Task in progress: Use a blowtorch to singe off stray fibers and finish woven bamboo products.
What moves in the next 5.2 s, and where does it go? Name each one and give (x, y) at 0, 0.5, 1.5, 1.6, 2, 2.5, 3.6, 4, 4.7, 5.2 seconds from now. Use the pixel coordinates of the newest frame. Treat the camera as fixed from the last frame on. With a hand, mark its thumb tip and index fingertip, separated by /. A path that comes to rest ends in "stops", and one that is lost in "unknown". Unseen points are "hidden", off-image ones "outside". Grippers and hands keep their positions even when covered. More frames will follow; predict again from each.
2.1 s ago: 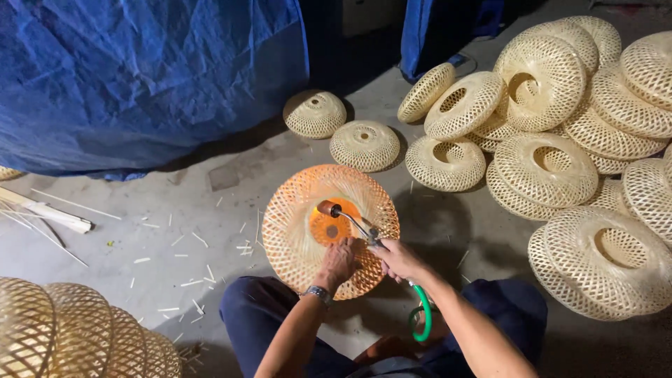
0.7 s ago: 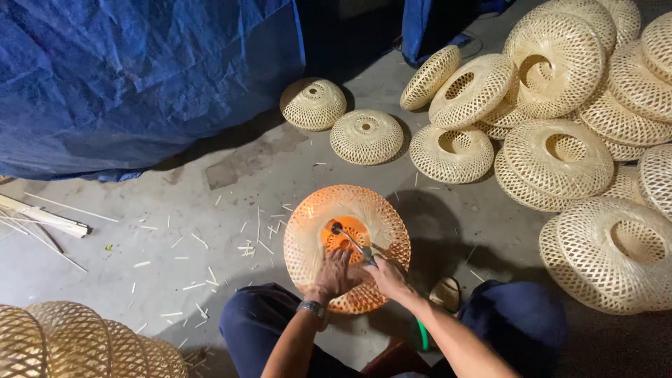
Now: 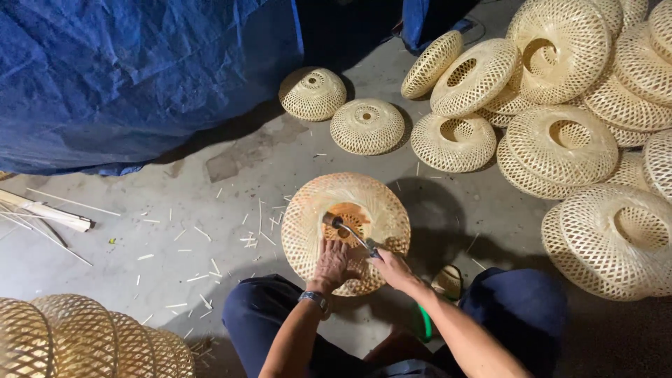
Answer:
round woven bamboo lampshade: (345, 233) (341, 240) (348, 244) (344, 246) (325, 238) (315, 218) (328, 196) (349, 195) (367, 198) (361, 197)
blowtorch with green hose: (362, 242) (362, 247) (372, 234) (375, 235) (367, 232) (372, 230) (398, 211) (398, 226) (384, 232) (382, 233)
left hand: (361, 280)/(344, 241) (362, 277)/(346, 245) (376, 276)/(354, 242) (364, 282)/(348, 241) (369, 277)/(353, 246) (354, 261)/(346, 253) (343, 254)/(343, 236) (340, 255)/(345, 244) (354, 261)/(358, 250) (357, 264)/(358, 252)
right hand: (371, 257)/(374, 259) (370, 260)/(377, 265) (377, 252)/(380, 245) (381, 253)/(386, 245) (383, 255)/(383, 234) (394, 237)/(389, 229) (410, 229)/(415, 218) (420, 246)/(423, 244) (414, 249)/(411, 242) (412, 250)/(413, 253)

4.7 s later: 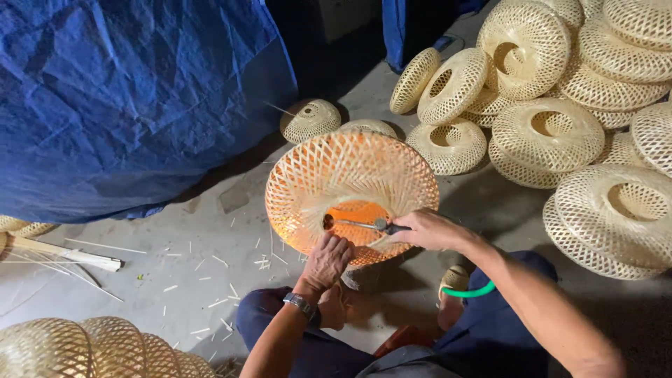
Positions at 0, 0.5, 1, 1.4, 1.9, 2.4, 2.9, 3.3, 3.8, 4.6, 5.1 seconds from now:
round woven bamboo lampshade: (352, 198) (347, 198) (323, 202) (316, 208) (327, 223) (313, 210) (330, 197) (320, 207) (318, 215) (328, 235) (322, 235)
blowtorch with green hose: (368, 225) (366, 226) (372, 222) (374, 213) (358, 213) (367, 206) (380, 224) (365, 210) (372, 224) (423, 210) (425, 204)
left hand: (347, 257)/(350, 246) (350, 259)/(350, 248) (348, 255)/(344, 242) (343, 250)/(340, 242) (364, 256)/(352, 242) (358, 243)/(350, 237) (352, 249)/(351, 234) (350, 250)/(347, 241) (345, 253)/(341, 245) (325, 257)/(327, 250) (356, 234)/(341, 226)
right hand: (395, 236)/(393, 231) (393, 237)/(395, 241) (393, 245)/(397, 234) (393, 242)/(395, 222) (373, 235)/(371, 217) (388, 213)/(385, 209) (400, 234)/(409, 233) (382, 229)/(385, 216) (399, 247)/(399, 229) (444, 226)/(447, 233) (445, 224)/(446, 231)

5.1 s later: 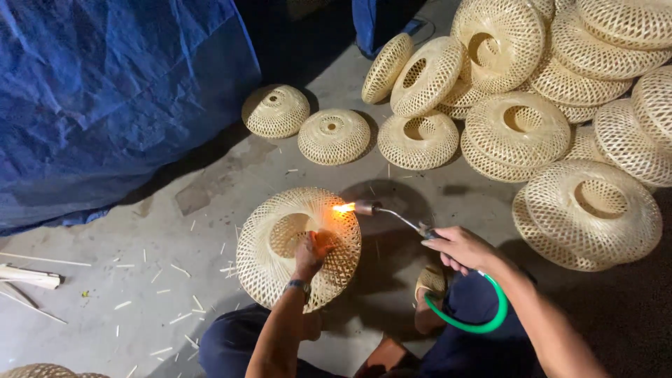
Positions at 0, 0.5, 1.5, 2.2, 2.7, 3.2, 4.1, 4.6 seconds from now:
round woven bamboo lampshade: (299, 249) (309, 220) (253, 197) (224, 187) (222, 177) (204, 163) (215, 183) (208, 190)
blowtorch with green hose: (406, 222) (414, 226) (389, 222) (377, 239) (381, 233) (386, 237) (384, 237) (370, 243)
left hand: (335, 247)/(319, 238) (267, 201)/(288, 199) (225, 193)/(238, 184) (162, 195)/(193, 170) (188, 192)/(202, 176) (172, 197)/(195, 171) (182, 187)/(187, 175) (198, 192)/(204, 185)
right hand: (427, 244)/(428, 250) (448, 260)/(444, 264) (422, 265)/(419, 261) (418, 271)/(409, 271) (419, 270)/(417, 275) (427, 271)/(417, 266) (425, 268)/(420, 268) (409, 274)/(405, 270)

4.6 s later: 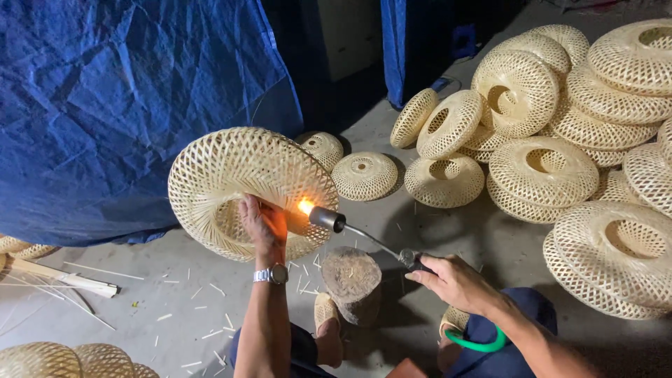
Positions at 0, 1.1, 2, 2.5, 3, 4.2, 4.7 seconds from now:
round woven bamboo lampshade: (253, 194) (286, 220) (287, 203) (280, 193) (293, 205) (256, 188) (265, 204)
blowtorch with green hose: (382, 246) (411, 243) (411, 240) (419, 224) (425, 223) (400, 229) (401, 231)
left hand: (245, 195)/(250, 191) (248, 203)/(265, 200) (240, 202)/(268, 193) (253, 206)/(267, 205) (253, 208)/(270, 192) (236, 206)/(243, 191) (228, 208)/(240, 192)
right hand: (415, 274)/(413, 272) (449, 269)/(453, 279) (446, 270)/(450, 282) (457, 264)/(456, 270) (474, 253)/(471, 253) (445, 259)/(446, 263) (440, 258)/(444, 268)

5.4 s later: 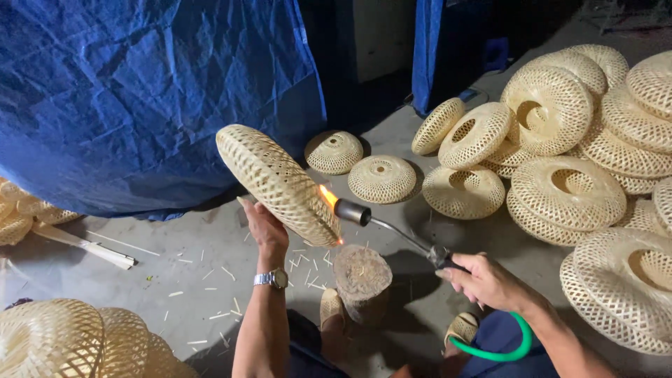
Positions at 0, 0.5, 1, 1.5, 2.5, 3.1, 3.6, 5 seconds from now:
round woven bamboo lampshade: (278, 185) (298, 196) (296, 201) (298, 209) (309, 231) (316, 234) (310, 224) (325, 237)
blowtorch with green hose: (411, 240) (413, 238) (418, 234) (413, 235) (409, 220) (416, 191) (424, 210) (428, 211)
left hand: (240, 201)/(268, 193) (249, 198)/(288, 189) (260, 202)/(279, 196) (269, 206)/(282, 202) (274, 225)/(294, 218) (281, 234)/(298, 238) (270, 231)/(292, 231) (296, 240)/(310, 245)
right hand: (447, 274)/(444, 281) (452, 275)/(450, 280) (454, 271)/(450, 276) (450, 271)/(443, 273) (448, 246)/(452, 254) (452, 213)/(450, 219) (460, 237)/(469, 250) (468, 235)/(475, 245)

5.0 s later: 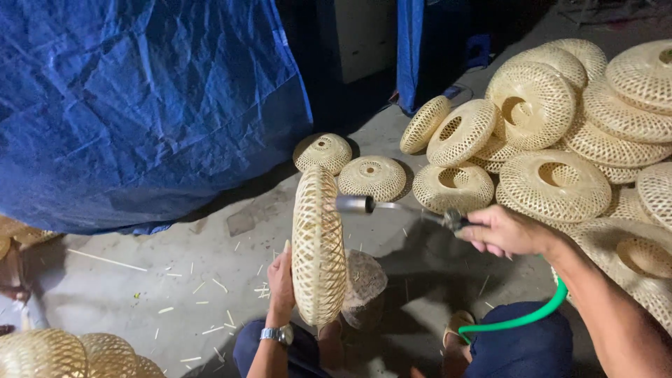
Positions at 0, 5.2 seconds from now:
blowtorch with green hose: (420, 212) (439, 169)
right hand: (463, 234)/(469, 244) (480, 191)/(475, 197)

